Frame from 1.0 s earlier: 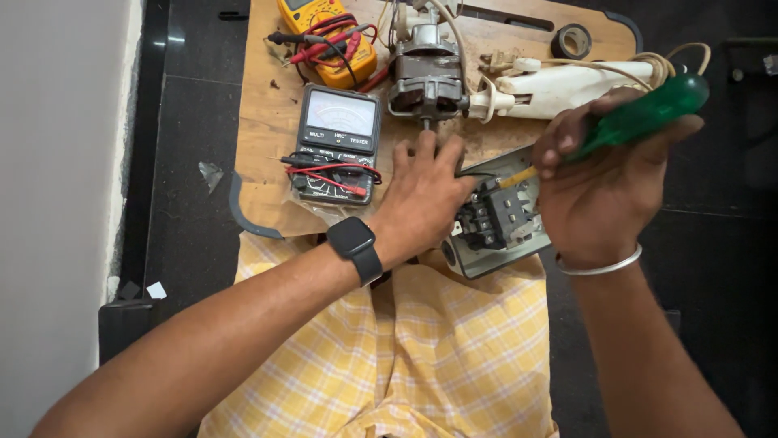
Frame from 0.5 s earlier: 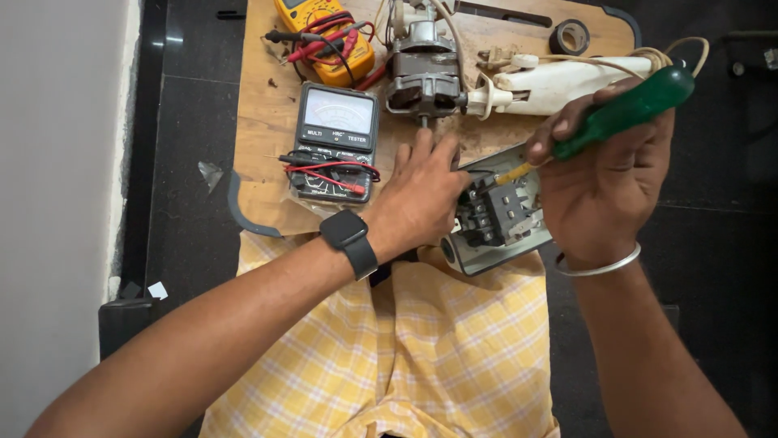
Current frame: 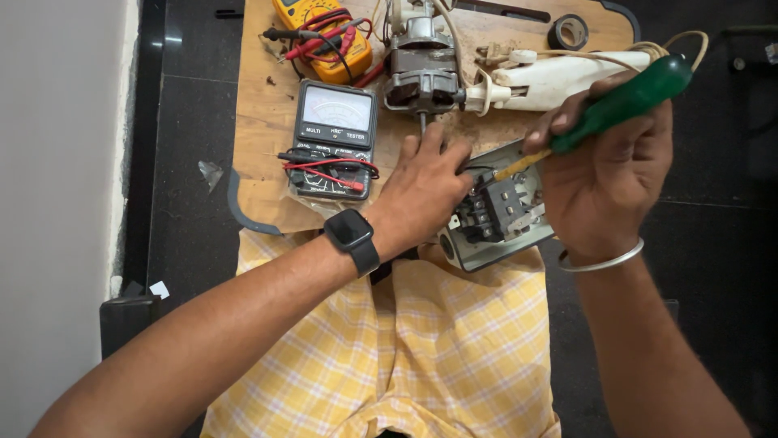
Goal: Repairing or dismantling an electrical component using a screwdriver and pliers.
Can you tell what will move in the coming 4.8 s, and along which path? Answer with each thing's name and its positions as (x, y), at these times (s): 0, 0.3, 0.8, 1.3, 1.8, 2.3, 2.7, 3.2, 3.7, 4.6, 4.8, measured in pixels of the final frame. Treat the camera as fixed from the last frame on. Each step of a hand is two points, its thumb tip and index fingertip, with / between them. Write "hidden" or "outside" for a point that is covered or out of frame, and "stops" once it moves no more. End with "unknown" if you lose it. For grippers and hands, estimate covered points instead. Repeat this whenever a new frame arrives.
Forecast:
green-handled screwdriver with yellow shaft: (590, 124) (577, 124) (602, 160) (583, 156) (590, 158) (576, 161) (587, 157) (586, 160) (578, 149) (580, 162) (566, 157)
right hand: (637, 119)/(600, 103) (634, 115)/(601, 88) (586, 136)/(614, 106) (643, 105)/(587, 107) (754, 66)/(668, 109) (600, 94)/(618, 114) (713, 71)/(643, 100) (644, 72)/(610, 143) (610, 80)/(596, 161) (647, 90)/(608, 147) (577, 128)/(596, 174)

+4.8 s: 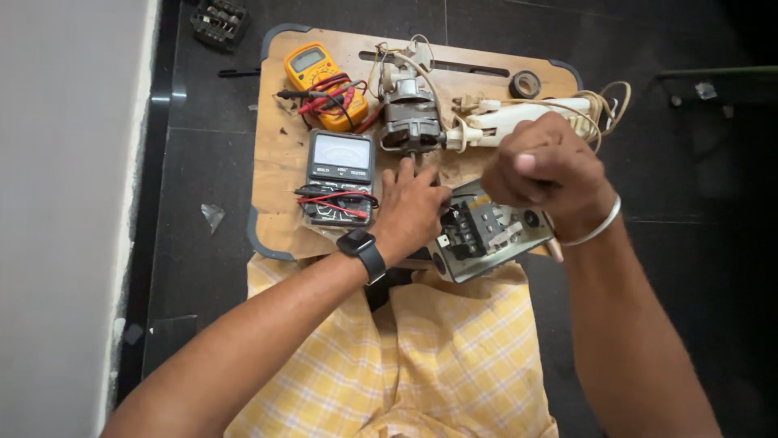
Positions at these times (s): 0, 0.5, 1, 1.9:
green-handled screwdriver with yellow shaft: (523, 180) (518, 176) (592, 177) (563, 201)
grey metal starter box with black contactor: (491, 226) (482, 233) (490, 227) (487, 210)
left hand: (430, 212)/(441, 204) (434, 209)/(443, 205) (450, 289)/(452, 192) (459, 267)/(445, 207)
right hand: (527, 159)/(547, 192) (547, 119)/(536, 180) (670, 126)/(636, 184) (617, 167)/(597, 208)

